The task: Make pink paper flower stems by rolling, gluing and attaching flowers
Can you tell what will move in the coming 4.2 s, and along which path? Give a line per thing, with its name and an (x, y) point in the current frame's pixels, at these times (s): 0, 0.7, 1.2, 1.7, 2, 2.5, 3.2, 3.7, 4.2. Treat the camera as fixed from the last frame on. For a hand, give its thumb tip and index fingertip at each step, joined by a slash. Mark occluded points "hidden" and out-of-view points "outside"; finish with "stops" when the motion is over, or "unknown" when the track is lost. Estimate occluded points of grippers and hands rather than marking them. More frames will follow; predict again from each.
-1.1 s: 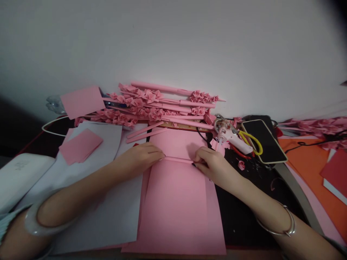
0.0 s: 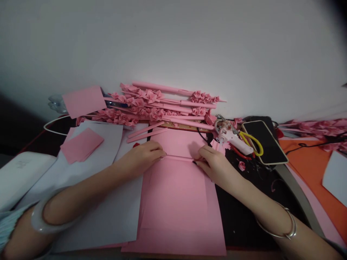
pink paper sheet with a rolled edge: (176, 191) (177, 192) (180, 195) (182, 194) (178, 189) (181, 182) (182, 184) (179, 191) (180, 186)
left hand: (161, 156)/(166, 158) (158, 158)/(165, 164) (161, 158)/(165, 162) (161, 157)/(164, 158) (162, 153)/(164, 151) (165, 151)/(170, 148) (169, 156)/(172, 157) (171, 160)/(168, 163) (170, 159)/(171, 159)
right hand: (199, 160)/(198, 163) (199, 161)/(198, 165) (199, 162)/(195, 164) (200, 161)/(197, 161) (198, 159)/(192, 159) (202, 152)/(196, 152) (202, 161)/(197, 155) (201, 164)/(196, 158) (200, 163)/(199, 162)

